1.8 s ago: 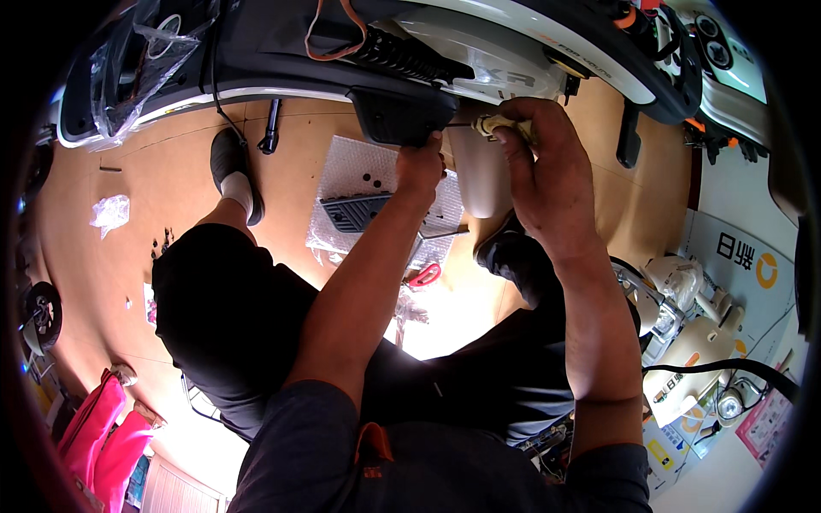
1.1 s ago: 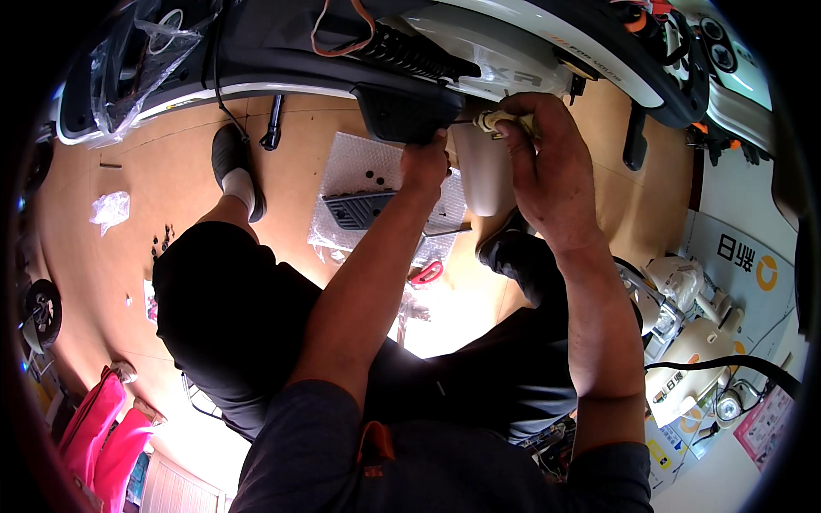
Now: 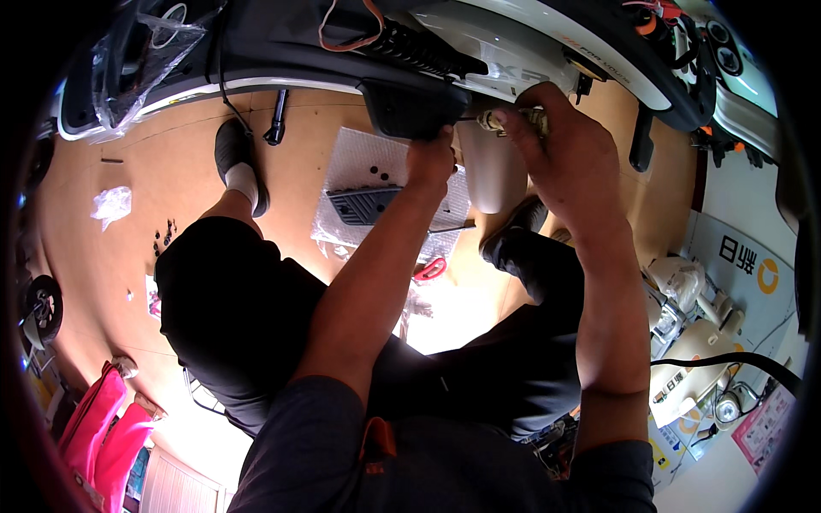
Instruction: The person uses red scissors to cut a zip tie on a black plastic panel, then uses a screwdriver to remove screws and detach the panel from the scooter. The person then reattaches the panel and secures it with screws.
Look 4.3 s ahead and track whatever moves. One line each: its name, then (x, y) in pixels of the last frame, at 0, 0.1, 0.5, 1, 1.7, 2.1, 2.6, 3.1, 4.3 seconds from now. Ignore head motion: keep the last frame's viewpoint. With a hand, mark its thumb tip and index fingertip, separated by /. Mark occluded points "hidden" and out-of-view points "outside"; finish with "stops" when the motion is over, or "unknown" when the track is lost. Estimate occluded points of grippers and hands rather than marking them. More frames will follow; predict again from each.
right hand: (511, 128)/(525, 106) (507, 124)/(525, 102) (508, 122)/(527, 104) (515, 120)/(533, 103) (521, 122)/(545, 107) (520, 119)/(549, 104) (524, 115)/(539, 105) (532, 112)/(553, 109) (523, 118)/(527, 89)

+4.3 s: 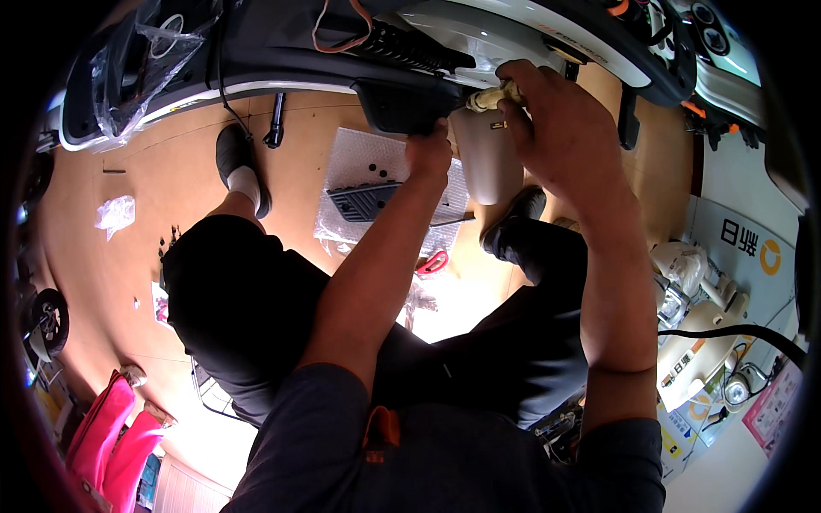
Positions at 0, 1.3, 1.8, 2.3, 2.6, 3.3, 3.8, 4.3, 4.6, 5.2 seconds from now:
yellow-handled screwdriver: (488, 99) (568, 125) (481, 109) (446, 97) (446, 98) (453, 86) (442, 106) hidden hidden hidden
left hand: (443, 122)/(438, 131) (412, 144)/(418, 152) (364, 118)/(371, 115) (369, 111)/(373, 106) (370, 111)/(374, 106) (369, 110)/(375, 104) (368, 112)/(375, 104) (362, 105)/(367, 103) (370, 103)/(373, 103) (361, 106)/(363, 105)
right hand: (509, 105)/(510, 78) (558, 81)/(577, 69) (467, 89)/(489, 70) (444, 86)/(463, 61) (447, 85)/(466, 62) (429, 80)/(459, 54) (434, 74)/(458, 56) (422, 79)/(442, 43) (447, 88)/(460, 57) (411, 73)/(435, 61)

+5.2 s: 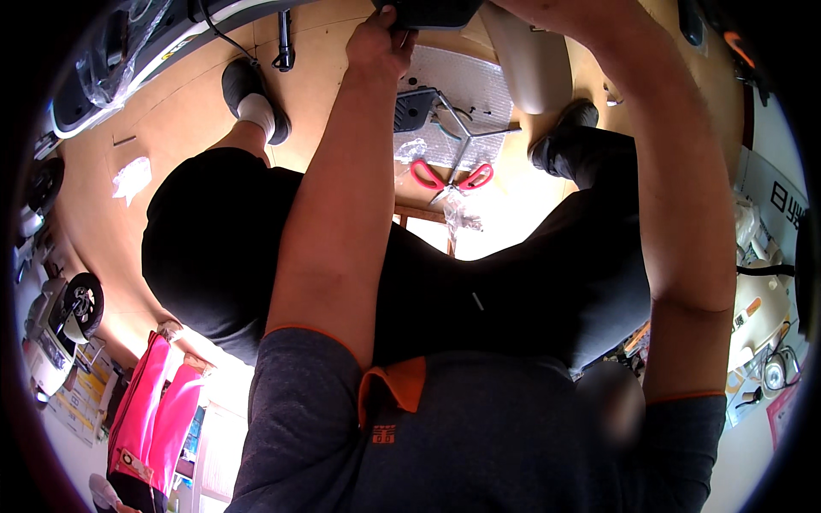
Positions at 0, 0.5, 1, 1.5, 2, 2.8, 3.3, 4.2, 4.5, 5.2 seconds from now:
small round black cap: (414, 81) (414, 81) (414, 81) (414, 81) (414, 81) (414, 81) (434, 74) (474, 27) (491, 9) hidden
left hand: (396, 6)/(399, 4) (401, 4)/(404, 3) (397, 6)/(401, 4) (401, 6)/(409, 3) outside (453, 263)/(446, 238) (437, 290)/(434, 261) (448, 267)/(441, 236) (444, 253)/(436, 223) (448, 257)/(444, 231)
right hand: outside outside outside outside (512, 138)/(506, 123) (454, 174)/(454, 171) (435, 76)/(441, 70) (504, 11)/(507, 8) (489, 7)/(497, 7) (482, 11)/(493, 10)

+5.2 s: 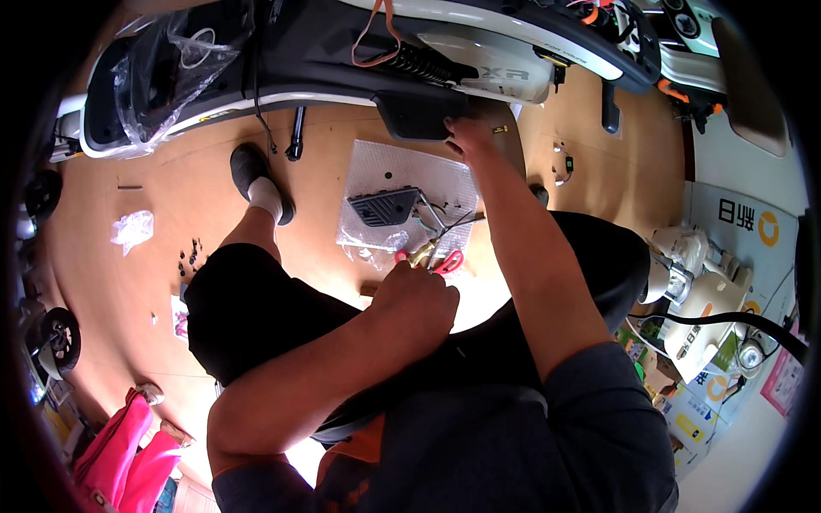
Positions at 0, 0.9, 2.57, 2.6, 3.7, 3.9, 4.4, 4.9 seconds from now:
black ribbed plastic footrest panel: (385, 206) (385, 206) (385, 206) (385, 206) (385, 206) (385, 206) (385, 206) (381, 226)
small round black cap: (387, 176) (386, 177) (406, 116) (405, 116) hidden hidden hidden hidden
left hand: (440, 323)/(434, 304) (445, 334)/(438, 334) (441, 306)/(436, 305) (441, 307)/(436, 306) (440, 312)/(435, 310) (440, 320)/(434, 317) (440, 329)/(435, 323) (435, 321)/(430, 317)
right hand: (442, 122)/(450, 119) (387, 182)/(395, 168) (405, 115)/(409, 111) (405, 115)/(410, 111) (408, 129)/(409, 120) (409, 138)/(401, 119) (410, 187)/(398, 166) (403, 217)/(398, 208)

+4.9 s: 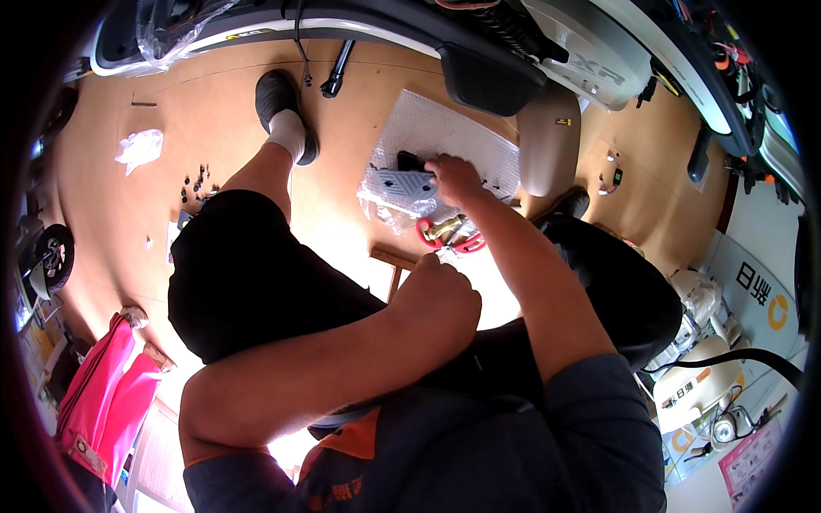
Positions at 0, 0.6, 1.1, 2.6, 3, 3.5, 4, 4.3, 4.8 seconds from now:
yellow-handled screwdriver: (448, 227) (448, 227) (448, 227) (448, 227) (448, 227) (451, 214) (503, 196) (604, 257) (551, 296)
black ribbed plastic footrest panel: (408, 186) (399, 182) (393, 199) (434, 299) (437, 302) (434, 301) (440, 253) (451, 269) (448, 291)
Y-shaped metal socket wrench: (475, 207) (475, 207) (475, 207) (475, 207) (469, 198) (469, 224) (516, 205) (562, 277) (533, 313)
left hand: (451, 317)/(446, 310) (450, 324)/(446, 316) (434, 286)/(436, 254) (414, 296)/(414, 286) (417, 296)/(418, 288) (414, 303)/(412, 288) (435, 267)/(432, 232) (435, 304)/(433, 275) (447, 321)/(450, 280)
right hand: (434, 181)/(430, 171) (415, 181)/(420, 160) (405, 213)/(404, 188) (488, 182)/(484, 173) (473, 200)/(473, 194) (473, 218)/(472, 216) (502, 202)/(515, 204) (530, 240)/(497, 260) (472, 319)/(464, 303)

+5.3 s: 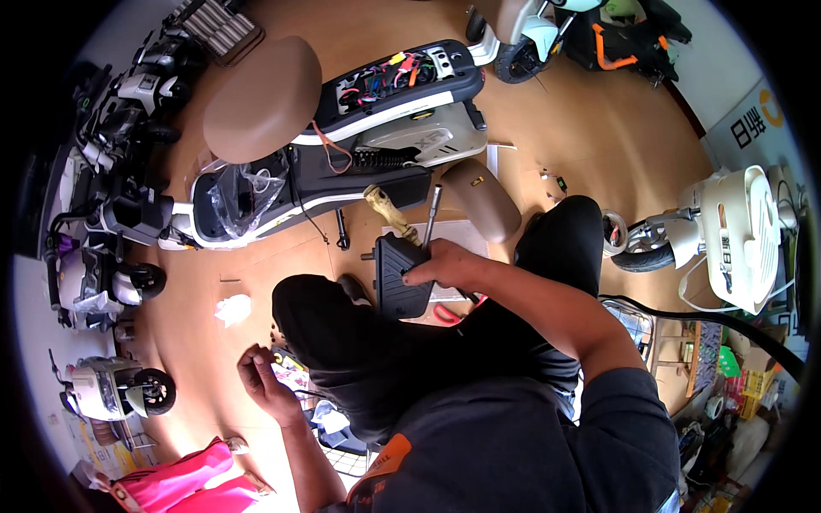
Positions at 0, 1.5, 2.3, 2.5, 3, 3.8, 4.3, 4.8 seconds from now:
yellow-handled screwdriver: (389, 212) (534, 68) hidden hidden hidden hidden outside outside
black ribbed plastic footrest panel: (402, 277) (507, 167) (690, 46) (659, 0) outside outside outside outside
Y-shaped metal socket wrench: (427, 244) (576, 170) (724, 71) (697, 18) outside outside outside outside
small wooden stool: hidden (279, 414) (365, 282) (407, 290) (345, 292) outside outside (314, 34)
left hand: (266, 357)/(266, 347) (294, 460)/(291, 451) (408, 356)/(392, 329) (461, 344)/(432, 326) unknown
right hand: (406, 279)/(408, 275) (519, 159)/(519, 180) (698, 43)/(696, 60) outside/(667, 8) outside outside outside outside

